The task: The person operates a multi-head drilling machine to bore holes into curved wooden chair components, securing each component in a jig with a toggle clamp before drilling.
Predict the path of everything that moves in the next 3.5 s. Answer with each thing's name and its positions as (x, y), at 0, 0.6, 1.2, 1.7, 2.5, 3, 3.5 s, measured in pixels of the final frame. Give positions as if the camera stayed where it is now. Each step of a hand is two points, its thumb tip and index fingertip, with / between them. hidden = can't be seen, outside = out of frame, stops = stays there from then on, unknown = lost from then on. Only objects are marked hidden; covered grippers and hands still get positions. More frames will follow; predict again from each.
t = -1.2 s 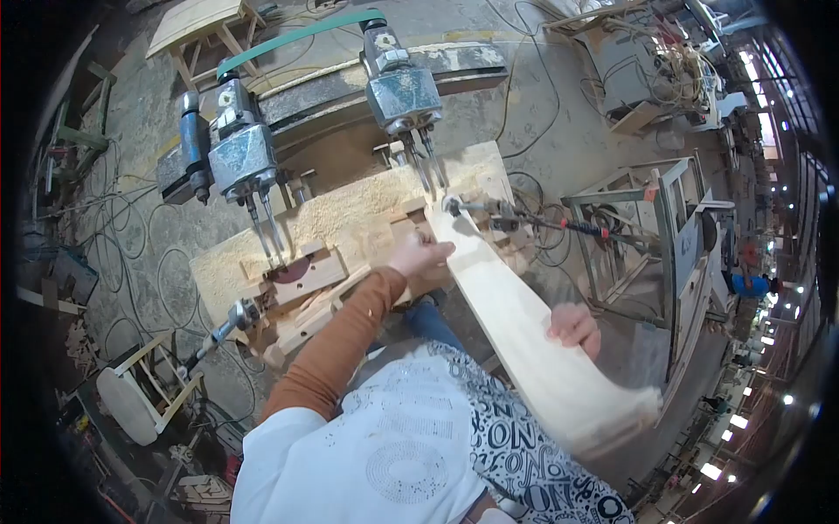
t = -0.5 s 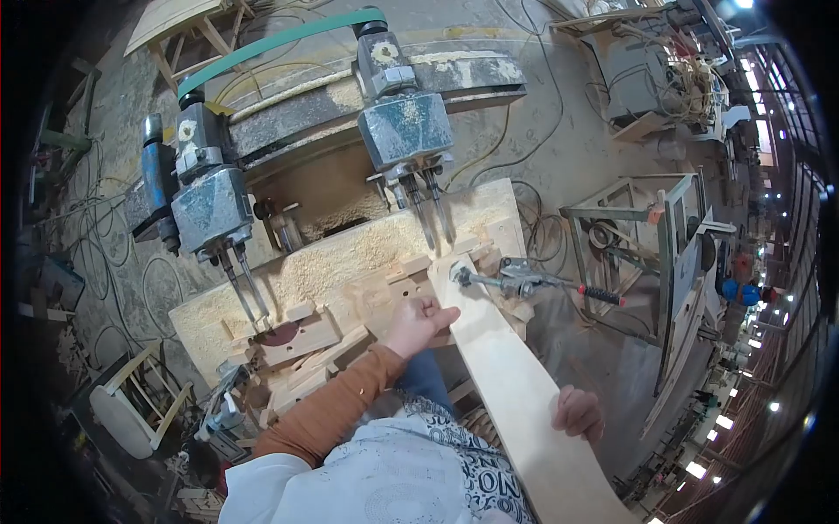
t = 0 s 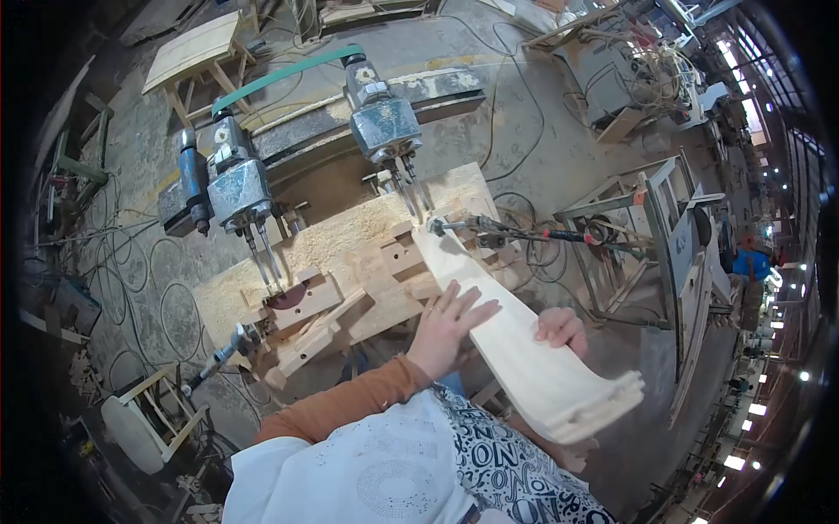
curved pale wooden chair component: (505, 327) (500, 326) (497, 322) (491, 314) (472, 333) (499, 321) (499, 315)
red-handled toggle clamp: (505, 233) (500, 235) (490, 234) stops
left hand: (469, 338)/(488, 307) (486, 325)/(495, 311) (486, 321)/(490, 308) (486, 320)/(491, 307) (469, 320)/(487, 307) (468, 316)/(499, 296) (464, 309)/(496, 289)
right hand: (581, 335)/(555, 346) (555, 246)/(555, 232) (531, 247)/(512, 226) (526, 241)/(516, 225) (521, 431)/(550, 384) (525, 427)/(549, 387) (524, 421)/(561, 396)

